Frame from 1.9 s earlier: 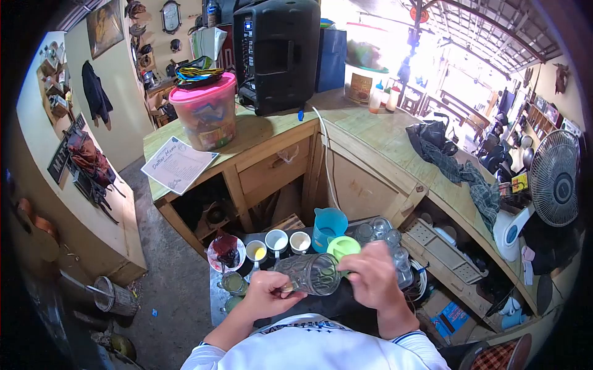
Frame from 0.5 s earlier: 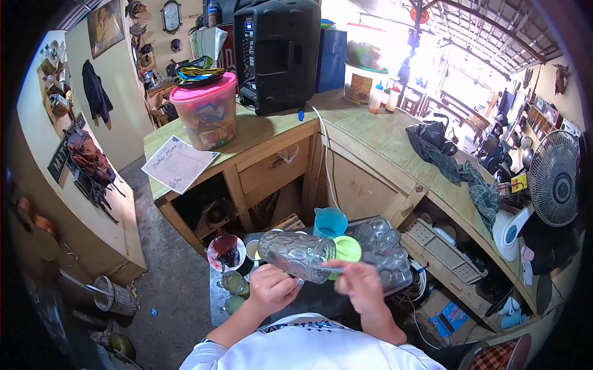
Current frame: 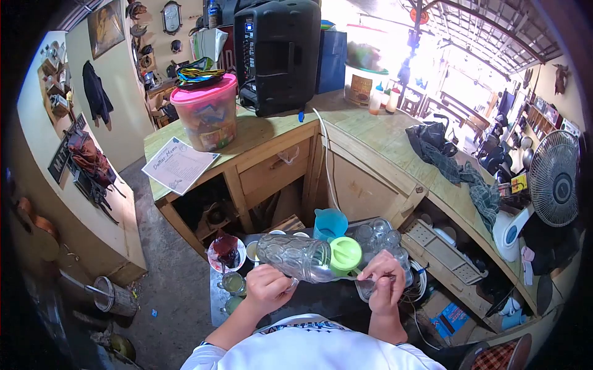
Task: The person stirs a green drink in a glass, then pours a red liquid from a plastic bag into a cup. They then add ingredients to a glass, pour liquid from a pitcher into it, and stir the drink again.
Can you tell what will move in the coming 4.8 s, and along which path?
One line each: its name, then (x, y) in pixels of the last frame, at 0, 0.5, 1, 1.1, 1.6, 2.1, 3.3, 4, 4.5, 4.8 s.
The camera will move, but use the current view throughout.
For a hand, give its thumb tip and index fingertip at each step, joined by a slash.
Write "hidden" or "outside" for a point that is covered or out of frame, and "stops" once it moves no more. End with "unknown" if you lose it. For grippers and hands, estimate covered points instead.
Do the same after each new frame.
clear patterned glass mug: (295, 257) (291, 254) (295, 257) (297, 260) (306, 268) (308, 290) (308, 276) (302, 269) (294, 256) (291, 255)
metal spoon: (345, 277) (326, 260) (320, 270) (339, 272) (321, 266) (325, 275) (344, 270) (329, 269) (348, 265) (334, 260)
left hand: (294, 281)/(286, 284) (294, 276)/(279, 284) (296, 278)/(278, 287) (296, 280)/(277, 288) (299, 289)/(273, 290) (289, 304)/(264, 287) (297, 295)/(262, 291) (300, 290)/(278, 293) (296, 283)/(287, 286) (296, 280)/(288, 283)
right hand: (373, 278)/(365, 279) (332, 257)/(335, 244) (344, 267)/(324, 270) (381, 269)/(360, 273) (326, 270)/(320, 264) (336, 271)/(331, 265) (356, 276)/(355, 255) (335, 272)/(334, 248) (374, 252)/(362, 258) (370, 250)/(358, 251)

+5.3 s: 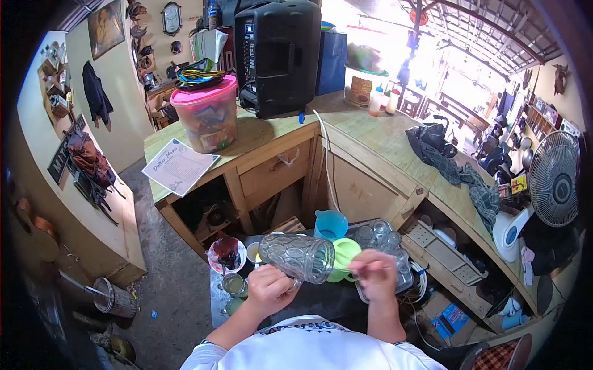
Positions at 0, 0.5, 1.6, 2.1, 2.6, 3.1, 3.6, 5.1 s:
clear patterned glass mug: (296, 258) (296, 257) (313, 286) (313, 288) (309, 280) (302, 266) (292, 256) (299, 259)
metal spoon: (339, 269) (326, 258) (331, 274) (322, 280) (369, 268) (334, 271) (323, 273) (352, 268)
left hand: (296, 282)/(288, 286) (297, 279)/(280, 287) (295, 301)/(265, 287) (296, 303)/(266, 289) (303, 300)/(275, 298) (302, 288)/(287, 292) (295, 281)/(290, 286) (302, 281)/(288, 287)
right hand: (379, 261)/(356, 269) (341, 259)/(343, 255) (345, 271)/(338, 261) (334, 277)/(328, 272) (381, 266)/(375, 266) (356, 273)/(353, 274) (365, 273)/(344, 274) (374, 265)/(371, 260)

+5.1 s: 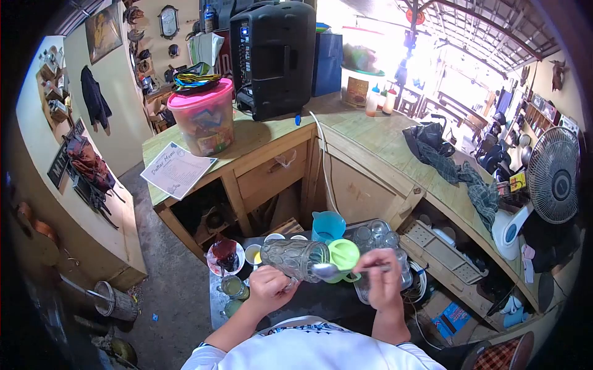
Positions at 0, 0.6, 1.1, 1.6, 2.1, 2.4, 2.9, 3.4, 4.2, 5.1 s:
clear patterned glass mug: (295, 260) (312, 277) (312, 282) (308, 278) (304, 270) (303, 268) (308, 267) (308, 272) (313, 283) (301, 268)
metal spoon: (347, 269) (346, 267) (330, 279) (335, 274) (352, 283) (346, 280) (343, 276) (337, 266) (361, 273) (353, 280)
left hand: (298, 282)/(283, 289) (303, 296)/(275, 296) (299, 300)/(267, 291) (298, 298)/(267, 295) (302, 293)/(280, 296) (302, 290)/(283, 295) (306, 288)/(288, 293) (304, 293)/(279, 297) (305, 304)/(273, 302) (302, 290)/(284, 295)
right hand: (369, 266)/(366, 261) (359, 267)/(351, 259) (345, 282)/(335, 275) (354, 274)/(349, 265) (374, 271)/(364, 260) (384, 262)/(369, 254) (358, 274)/(351, 270) (352, 265)/(354, 254) (373, 278)/(371, 268) (386, 265)/(369, 263)

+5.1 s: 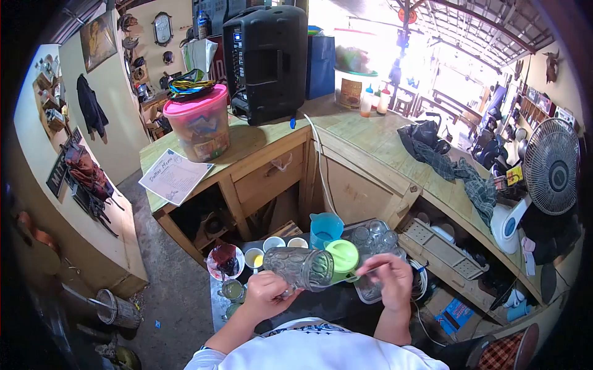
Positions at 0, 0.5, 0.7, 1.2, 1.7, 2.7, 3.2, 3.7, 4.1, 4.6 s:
clear patterned glass mug: (298, 268) (301, 262) (296, 261) (297, 260) (299, 262) (309, 289) (309, 295) (315, 289) (307, 284) (296, 266)
metal spoon: (350, 278) (324, 273) (339, 270) (330, 268) (324, 273) (329, 280) (309, 293) (343, 286) (325, 275) (339, 279)
left hand: (300, 290)/(282, 296) (302, 285)/(285, 293) (300, 284)/(284, 292) (300, 285)/(287, 292) (299, 286)/(290, 289) (294, 304)/(263, 294) (291, 310)/(263, 295) (296, 309)/(262, 299) (302, 304)/(270, 302) (300, 291)/(285, 296)
right hand: (383, 263)/(366, 261) (351, 268)/(330, 271) (379, 252)/(358, 250) (369, 254)/(347, 254) (345, 274)/(342, 274) (342, 274)/(335, 272) (321, 294)/(310, 290) (359, 287)/(350, 275) (335, 289)/(329, 266) (369, 272)/(356, 262)

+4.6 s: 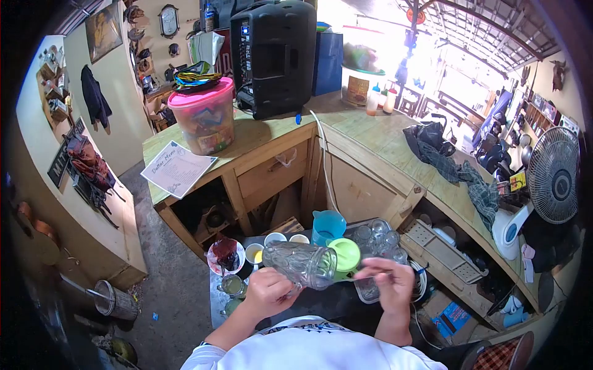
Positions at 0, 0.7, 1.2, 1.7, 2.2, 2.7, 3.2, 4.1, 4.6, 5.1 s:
clear patterned glass mug: (299, 264) (299, 255) (296, 253) (297, 255) (301, 261) (308, 281) (312, 286) (308, 276) (298, 264) (297, 258)
metal spoon: (343, 279) (324, 266) (341, 264) (347, 266) (316, 262) (325, 271) (327, 279) (338, 271) (331, 271) (339, 270)
left hand: (302, 290)/(287, 294) (301, 282)/(293, 286) (297, 279)/(290, 281) (298, 278)/(291, 279) (303, 281)/(281, 287) (296, 295)/(267, 287) (295, 300)/(267, 287) (302, 296)/(274, 296) (299, 289)/(288, 293) (301, 286)/(295, 288)
right hand: (374, 273)/(360, 262) (357, 259)/(332, 267) (381, 250)/(356, 256) (356, 271)/(356, 270) (324, 267)/(320, 261) (341, 271)/(337, 264) (339, 280)/(332, 275) (347, 273)/(348, 271) (352, 269)/(343, 269) (381, 258)/(357, 262)

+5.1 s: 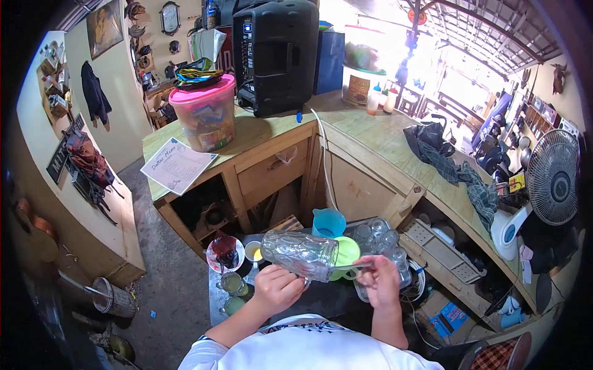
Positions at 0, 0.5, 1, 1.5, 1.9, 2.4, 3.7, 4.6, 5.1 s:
clear patterned glass mug: (299, 255) (299, 253) (304, 254) (303, 260) (310, 269) (318, 288) (296, 292) (298, 275) (290, 284)
metal spoon: (341, 267) (336, 263) (329, 270) (352, 263) (321, 271) (341, 276) (307, 286) (328, 266) (328, 261)
left hand: (302, 283)/(297, 285) (302, 280)/(297, 283) (305, 282)/(301, 283) (305, 281)/(289, 288) (303, 290)/(275, 289) (300, 304)/(273, 292) (296, 307)/(277, 310) (297, 288)/(285, 293) (290, 302)/(280, 299)
right hand: (382, 256)/(358, 260) (377, 255)/(358, 257) (364, 264)/(340, 270) (365, 263)/(366, 257) (332, 277)/(326, 274) (352, 273)/(349, 269) (318, 274)/(314, 273) (351, 269)/(345, 264) (348, 265)/(343, 259)

